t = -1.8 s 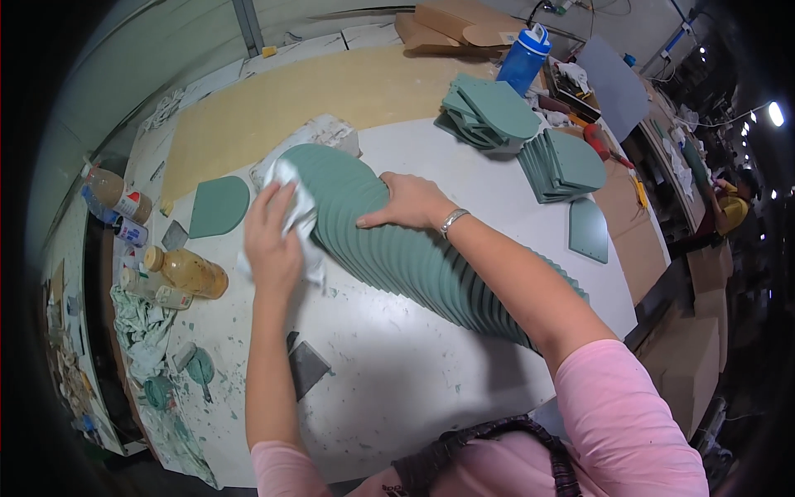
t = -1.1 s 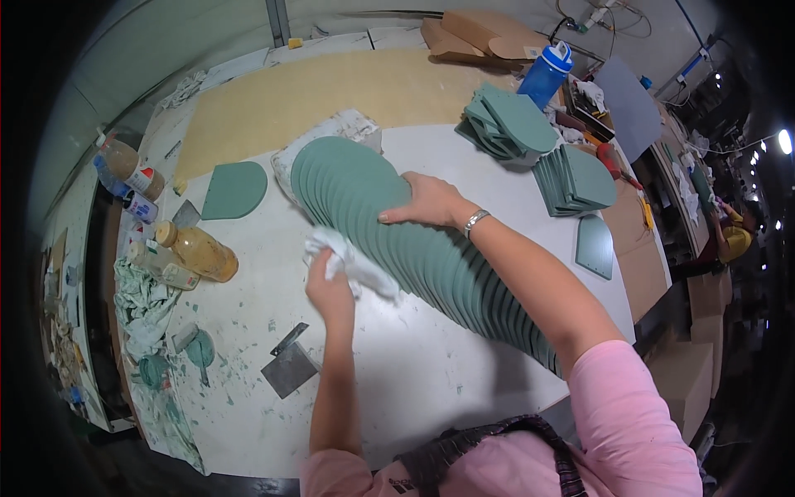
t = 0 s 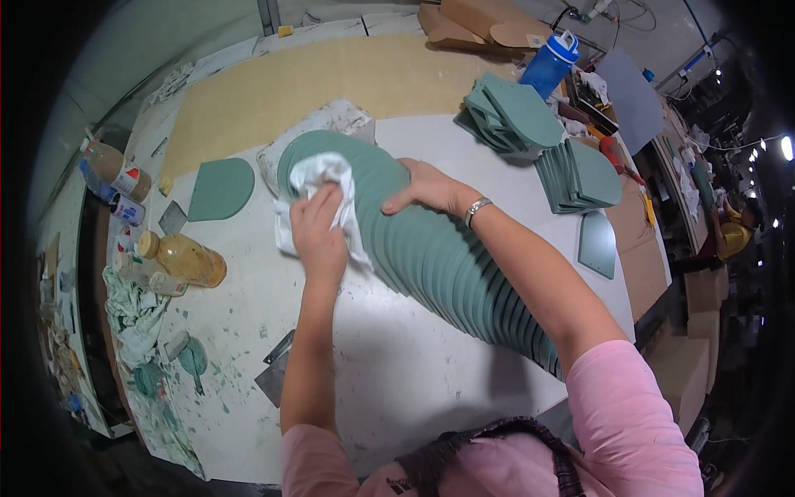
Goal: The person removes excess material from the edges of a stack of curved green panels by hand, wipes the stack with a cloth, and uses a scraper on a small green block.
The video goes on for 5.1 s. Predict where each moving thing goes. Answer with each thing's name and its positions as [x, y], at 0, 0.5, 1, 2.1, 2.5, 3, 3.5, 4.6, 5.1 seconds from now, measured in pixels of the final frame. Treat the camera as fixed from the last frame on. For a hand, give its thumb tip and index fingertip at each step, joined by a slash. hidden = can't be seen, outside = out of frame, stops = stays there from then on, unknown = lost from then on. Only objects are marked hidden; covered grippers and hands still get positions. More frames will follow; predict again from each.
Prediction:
white cloth: [325, 201] [306, 166] [306, 174] [273, 170] [282, 165] [275, 175] [262, 179] [310, 250] [303, 183]
left hand: [325, 229]/[334, 196] [351, 163]/[359, 148] [346, 177]/[351, 164] [285, 142]/[277, 138] [304, 136]/[301, 127] [284, 152]/[279, 145] [256, 166]/[260, 145] [308, 236]/[314, 227] [297, 176]/[305, 159]

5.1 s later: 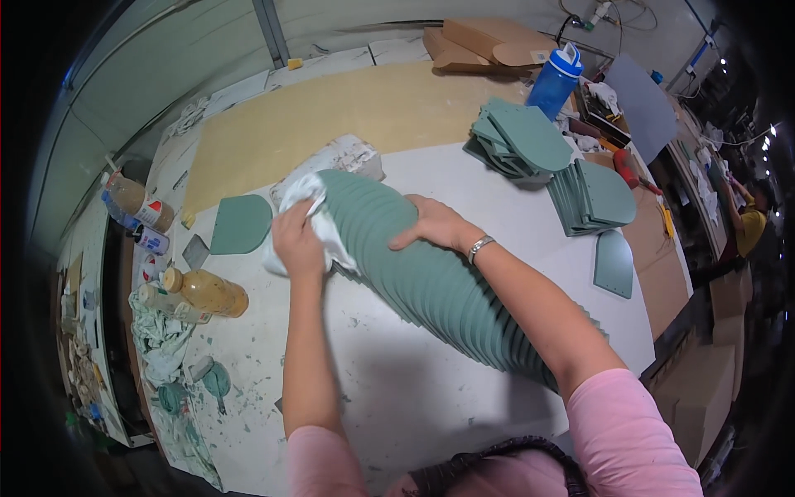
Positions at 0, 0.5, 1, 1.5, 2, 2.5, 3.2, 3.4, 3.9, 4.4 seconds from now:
white cloth: [313, 224] [306, 217] [298, 187] [304, 202] [289, 261] [315, 271] [335, 299] [343, 295] [350, 314] [348, 310]
left hand: [306, 217]/[313, 201] [305, 193]/[311, 180] [332, 166]/[330, 160] [314, 173]/[316, 163] [280, 251]/[273, 224] [300, 259]/[307, 232] [353, 302]/[362, 289] [355, 284]/[352, 258] [365, 314]/[367, 298] [354, 315]/[360, 301]
right hand: [394, 246]/[400, 209] [395, 245]/[402, 208] [388, 250]/[395, 209] [391, 252]/[399, 209] [391, 247]/[397, 206] [395, 245]/[402, 207] [394, 244]/[399, 203] [395, 243]/[398, 208] [400, 240]/[391, 224] [401, 241]/[393, 223]

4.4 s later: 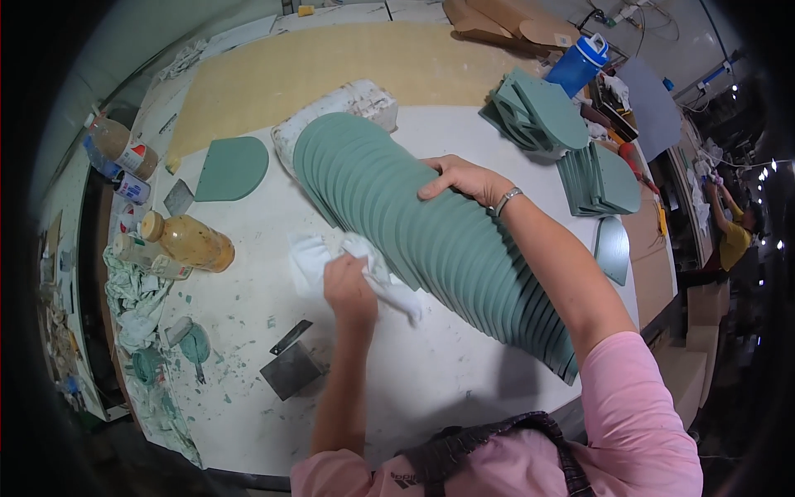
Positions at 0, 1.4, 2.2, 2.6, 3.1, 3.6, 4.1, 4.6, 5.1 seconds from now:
white cloth: [348, 267] [386, 327] stops
thin putty-coated spatula: [200, 369] [200, 369] [200, 369] [200, 369] [200, 369] [200, 369] [190, 356] stops
left hand: [354, 273]/[363, 258] [508, 394]/[510, 375] [533, 380]/[522, 368] [469, 417]/[461, 403] [231, 407]/[230, 401] [197, 363]/[194, 359] [193, 354]/[194, 356] [193, 356]/[197, 360] [194, 358]/[197, 362]
right hand: [418, 195]/[406, 178] [595, 342]/[596, 297] [582, 343]/[571, 294] [579, 323]/[587, 297] [570, 354]/[589, 327] [403, 444]/[398, 427] [341, 439]/[326, 421] [219, 358]/[210, 311] [220, 355]/[210, 316]

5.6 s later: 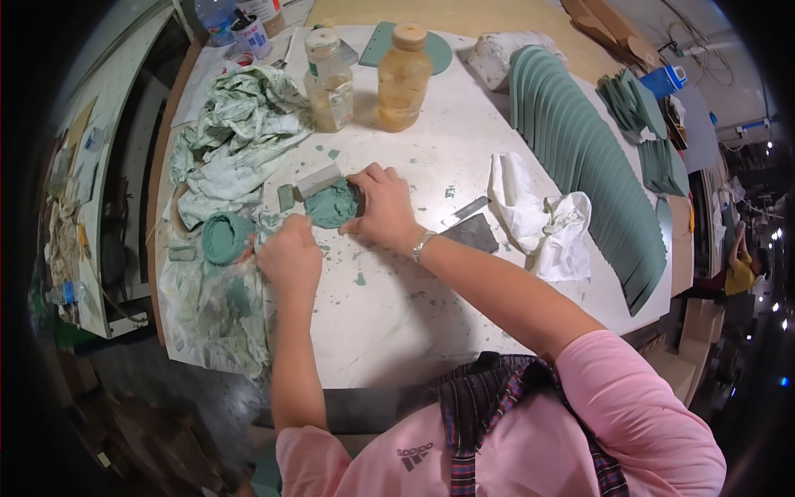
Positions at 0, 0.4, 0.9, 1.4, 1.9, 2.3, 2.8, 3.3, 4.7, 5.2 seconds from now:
round dish of green putty: [332, 203] [334, 203] [333, 203] [330, 209] [328, 215] [331, 214] [330, 215] [335, 216] [275, 239] [355, 230]
thin putty-coated spatula: [311, 219] [317, 225] [321, 230] [298, 222] [312, 237] [302, 253] [229, 264] [225, 242] [249, 256] [340, 243]
left hand: [307, 223]/[305, 228] [314, 232]/[311, 230] [317, 251]/[316, 234] [297, 247]/[293, 230] [299, 263]/[295, 243] [294, 280]/[286, 260] [223, 291]/[216, 281] [218, 250]/[215, 247] [242, 265]/[238, 262] [330, 250]/[329, 245]
right hand: [346, 230]/[351, 181] [347, 231]/[352, 183] [345, 228]/[352, 183] [340, 235]/[349, 184] [340, 234]/[347, 184] [329, 177]/[324, 171] [339, 245]/[345, 187] [338, 245]/[347, 189] [286, 264]/[273, 209] [366, 254]/[359, 201]

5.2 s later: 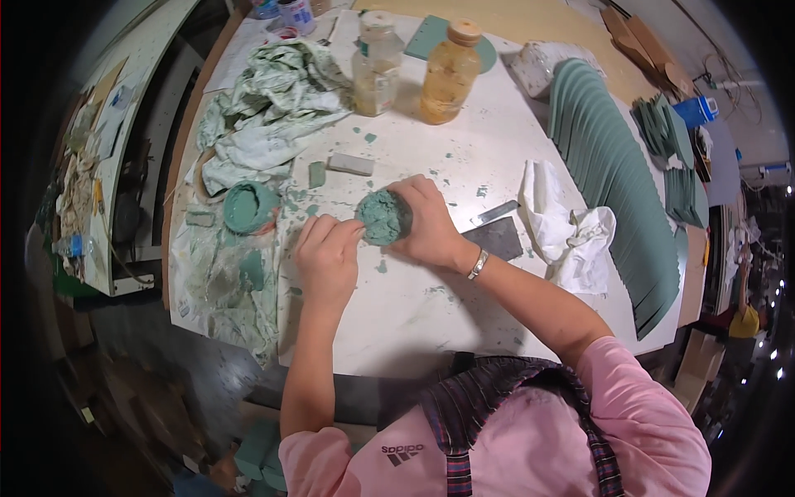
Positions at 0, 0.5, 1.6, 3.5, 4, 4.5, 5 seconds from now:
thin putty-coated spatula: [369, 226] [394, 220] [385, 218] [386, 230] stops
left hand: [357, 232]/[358, 227] [387, 222]/[389, 219] [377, 214]/[378, 215] [375, 236]/[381, 233] [377, 232]/[380, 230] stops

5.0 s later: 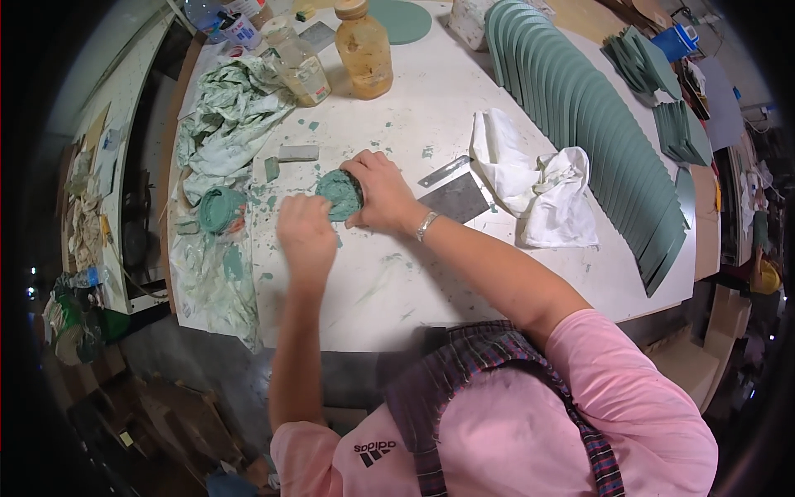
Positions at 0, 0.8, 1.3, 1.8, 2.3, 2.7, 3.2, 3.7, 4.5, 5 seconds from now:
thin putty-coated spatula: [335, 203] [337, 205] [333, 204] [336, 218] [346, 221] [328, 218] [354, 228] [333, 221] [347, 225] [341, 215]
left hand: [326, 205]/[325, 205] [327, 208]/[328, 205] [325, 205]/[325, 205] [330, 227]/[332, 221] [338, 231]/[339, 228] [322, 226]/[323, 225] [345, 240]/[349, 234] [324, 230]/[321, 227] [335, 233]/[335, 229] [331, 221]/[328, 220]

